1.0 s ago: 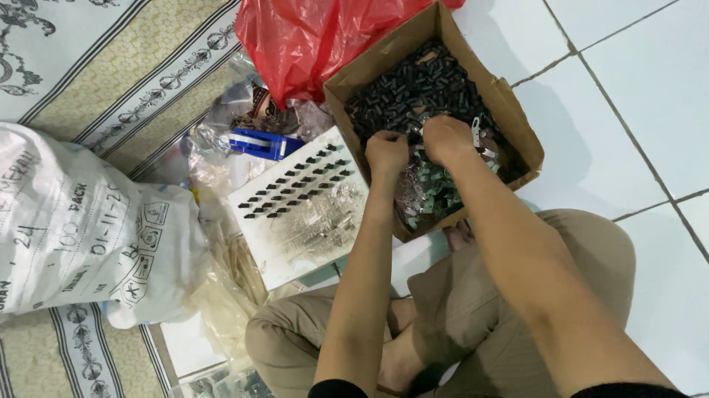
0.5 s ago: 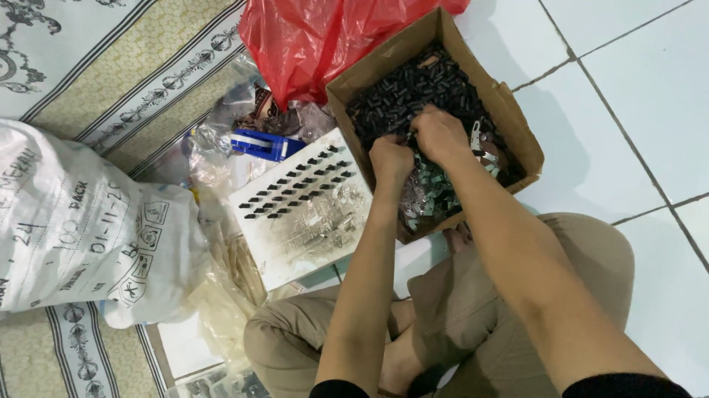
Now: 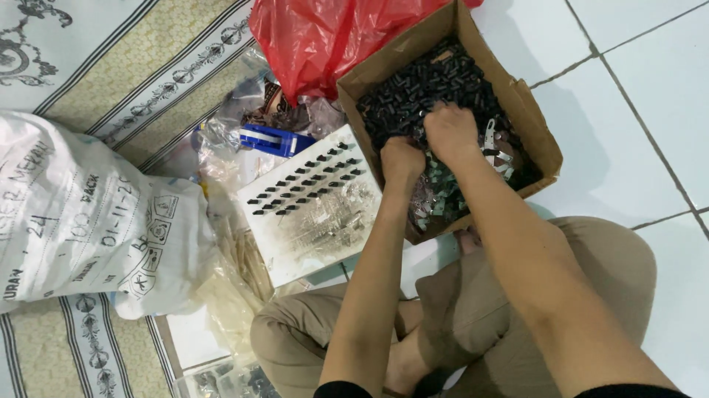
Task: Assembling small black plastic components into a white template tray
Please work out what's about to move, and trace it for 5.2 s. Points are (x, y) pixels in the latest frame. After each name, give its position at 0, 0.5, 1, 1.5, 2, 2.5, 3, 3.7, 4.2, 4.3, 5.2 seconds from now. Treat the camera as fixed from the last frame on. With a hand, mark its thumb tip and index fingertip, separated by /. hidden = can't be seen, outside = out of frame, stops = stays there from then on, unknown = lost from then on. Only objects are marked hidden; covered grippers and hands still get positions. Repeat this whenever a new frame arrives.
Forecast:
small black plastic component: hidden hidden hidden hidden (357, 187) (342, 213) (341, 214) (347, 215) (319, 214) (294, 218) (278, 214)
left hand: (411, 148)/(420, 147) (411, 152)/(418, 151) (411, 150)/(419, 149) (415, 138)/(417, 134) (346, 194)/(349, 182) (333, 223)/(333, 211) (333, 223)/(330, 213) (335, 227)/(331, 219) (302, 228)/(300, 220) (277, 234)/(279, 221) (271, 247)/(264, 225)
right hand: (437, 125)/(437, 129) (451, 124)/(449, 126) (434, 121)/(435, 117) (433, 116)/(434, 114) (391, 145)/(388, 141) (340, 215)/(339, 212) (340, 216)/(337, 214) (350, 219)/(349, 218) (319, 219)/(314, 212) (296, 224)/(292, 216) (285, 214)/(277, 209)

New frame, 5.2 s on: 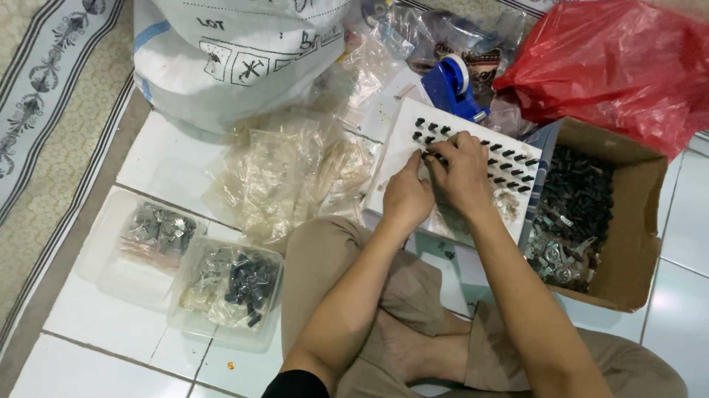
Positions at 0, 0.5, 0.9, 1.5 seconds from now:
left hand: (424, 180)/(419, 154) (439, 177)/(427, 151) (539, 228)/(551, 219) (545, 196)/(542, 195)
right hand: (429, 161)/(430, 151) (481, 180)/(488, 169) (571, 238)/(577, 232) (563, 225)/(558, 209)

